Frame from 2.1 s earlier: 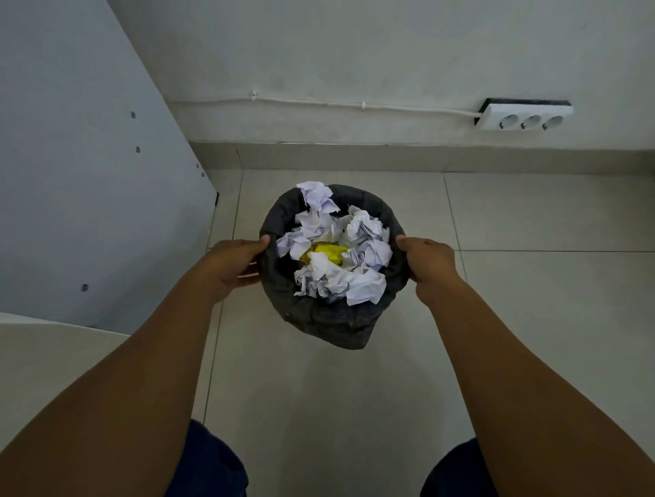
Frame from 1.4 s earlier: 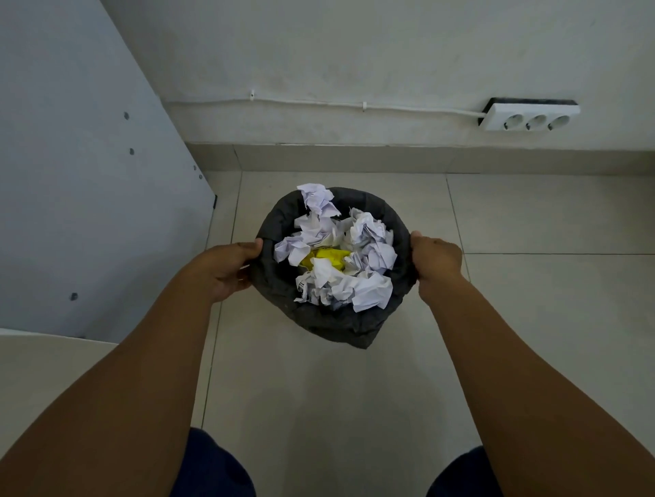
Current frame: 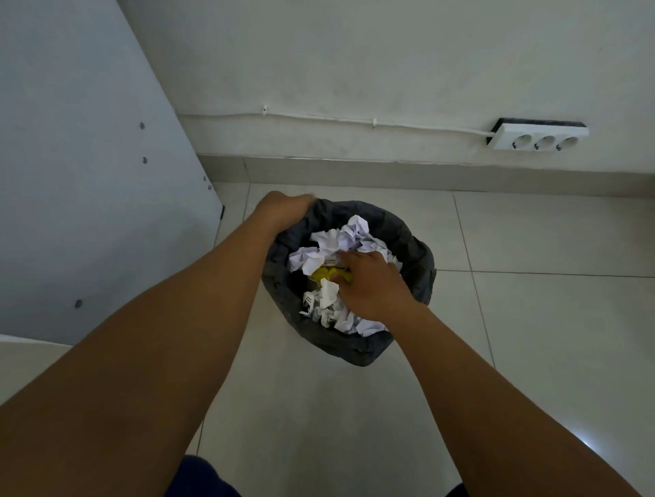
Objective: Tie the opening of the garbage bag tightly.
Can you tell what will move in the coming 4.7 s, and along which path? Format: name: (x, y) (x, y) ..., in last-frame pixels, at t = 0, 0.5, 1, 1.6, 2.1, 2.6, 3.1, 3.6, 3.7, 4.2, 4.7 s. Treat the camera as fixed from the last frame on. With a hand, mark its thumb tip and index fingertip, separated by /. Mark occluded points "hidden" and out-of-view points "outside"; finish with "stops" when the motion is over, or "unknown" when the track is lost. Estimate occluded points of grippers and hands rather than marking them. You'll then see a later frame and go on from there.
black garbage bag: (348, 282) (346, 279) (338, 279) (336, 281) (339, 279) (339, 277) (329, 274) (327, 274) (324, 277) (319, 272) (310, 282)
left hand: (312, 202)/(297, 214) (314, 203)/(314, 184) (328, 197)/(311, 217) (326, 190)/(323, 193) (339, 200)/(336, 200) (326, 193)/(331, 177) (300, 226)/(284, 225) (281, 280)/(267, 287) (273, 289)/(259, 296) (277, 263)/(270, 265) (261, 327)/(251, 274)
right hand: (334, 272)/(338, 254) (354, 236)/(358, 245) (387, 220)/(396, 222) (376, 234)/(380, 219) (387, 239)/(371, 226) (392, 235)/(390, 232) (374, 257)/(364, 228) (386, 278)/(384, 247) (394, 273)/(389, 264) (360, 262)/(350, 230) (364, 315)/(371, 266)

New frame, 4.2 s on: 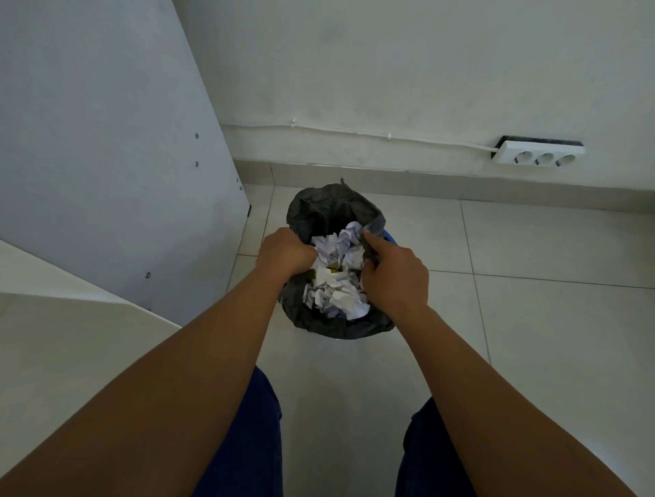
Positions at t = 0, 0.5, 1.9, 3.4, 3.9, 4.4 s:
left hand: (302, 254)/(297, 254) (288, 304)/(279, 262) (313, 232)/(291, 236) (328, 245)/(335, 205) (344, 281)/(336, 240) (338, 240)/(345, 236)
right hand: (372, 255)/(364, 228) (373, 301)/(381, 260) (364, 255)/(371, 238) (340, 246)/(341, 231) (349, 241)/(343, 233) (336, 250)/(352, 228)

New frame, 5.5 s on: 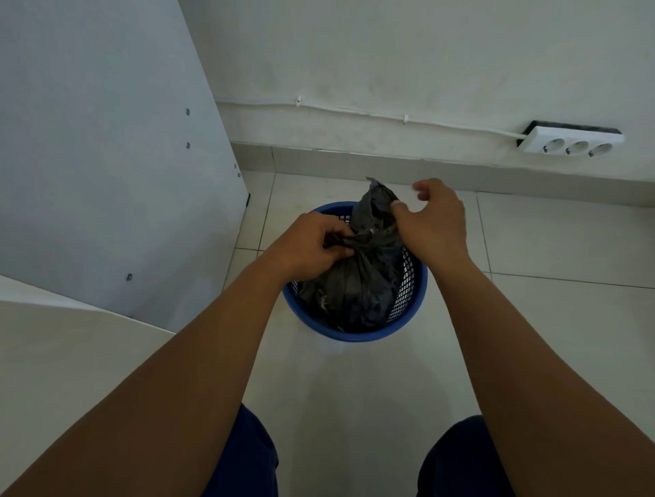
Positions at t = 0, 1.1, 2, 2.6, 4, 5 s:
black garbage bag: (356, 272) (353, 281) (355, 279) (367, 283) (358, 285) (360, 286)
left hand: (351, 251)/(361, 243) (347, 233)/(353, 201) (346, 224)/(350, 220) (384, 248)/(384, 225) (366, 217)/(371, 238) (368, 217)/(366, 231)
right hand: (394, 202)/(408, 190) (356, 239)/(355, 225) (365, 244)/(348, 241) (382, 219)/(374, 213) (368, 235)/(359, 242) (380, 234)/(365, 232)

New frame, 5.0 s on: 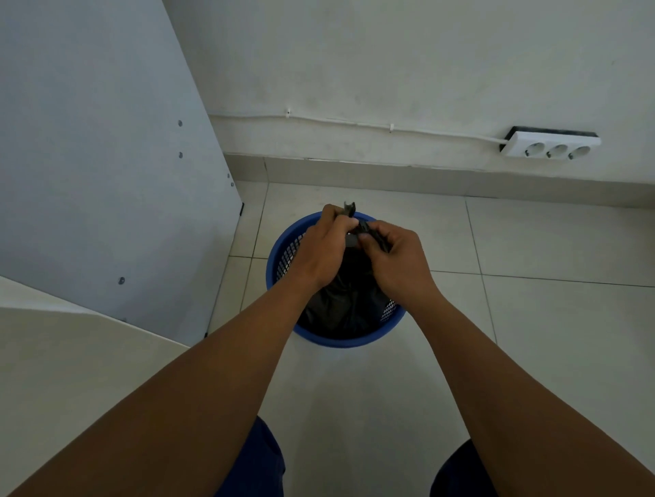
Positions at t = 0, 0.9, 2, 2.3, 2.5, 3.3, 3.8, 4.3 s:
black garbage bag: (348, 285) (338, 287) (338, 284) (339, 287) (341, 286) (335, 279) (338, 277) (341, 275)
left hand: (353, 217)/(352, 231) (347, 208)/(364, 211) (344, 236)/(346, 201) (337, 243)/(344, 215) (338, 240)/(345, 229) (333, 236)/(330, 236) (323, 237)/(321, 238) (342, 210)/(334, 217)
right hand: (365, 233)/(351, 232) (340, 245)/(333, 237) (341, 232)/(340, 225) (348, 238)/(344, 245) (348, 244)/(340, 256) (365, 236)/(358, 230) (381, 233)/(377, 229) (356, 223)/(355, 216)

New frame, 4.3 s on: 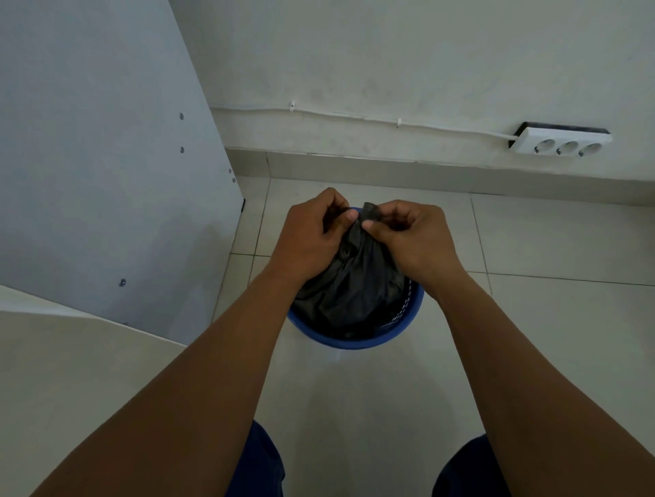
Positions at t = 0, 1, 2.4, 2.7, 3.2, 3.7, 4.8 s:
left hand: (353, 209)/(344, 217) (350, 247)/(352, 230) (362, 239)/(359, 232) (365, 230)/(365, 220) (352, 221)/(357, 219) (352, 226)/(356, 217) (355, 238)/(347, 238)
right hand: (367, 223)/(366, 216) (369, 225)/(364, 222) (367, 222)/(360, 219) (368, 219)/(374, 223) (359, 228)/(358, 218) (370, 224)/(363, 240) (380, 233)/(385, 223)

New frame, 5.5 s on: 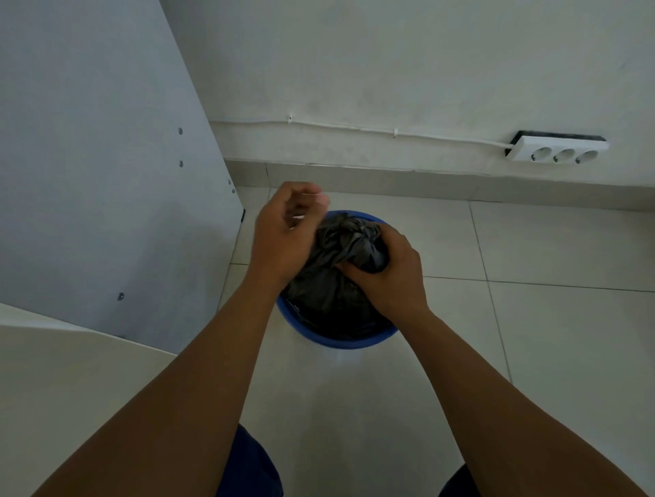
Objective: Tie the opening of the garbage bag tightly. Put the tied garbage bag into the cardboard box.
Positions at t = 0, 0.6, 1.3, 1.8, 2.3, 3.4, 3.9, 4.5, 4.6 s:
black garbage bag: (340, 273) (346, 176) hidden hidden hidden hidden hidden hidden hidden
left hand: (323, 199)/(321, 195) (252, 169)/(253, 175) unknown
right hand: (340, 260)/(362, 234) (348, 156)/(395, 101) unknown

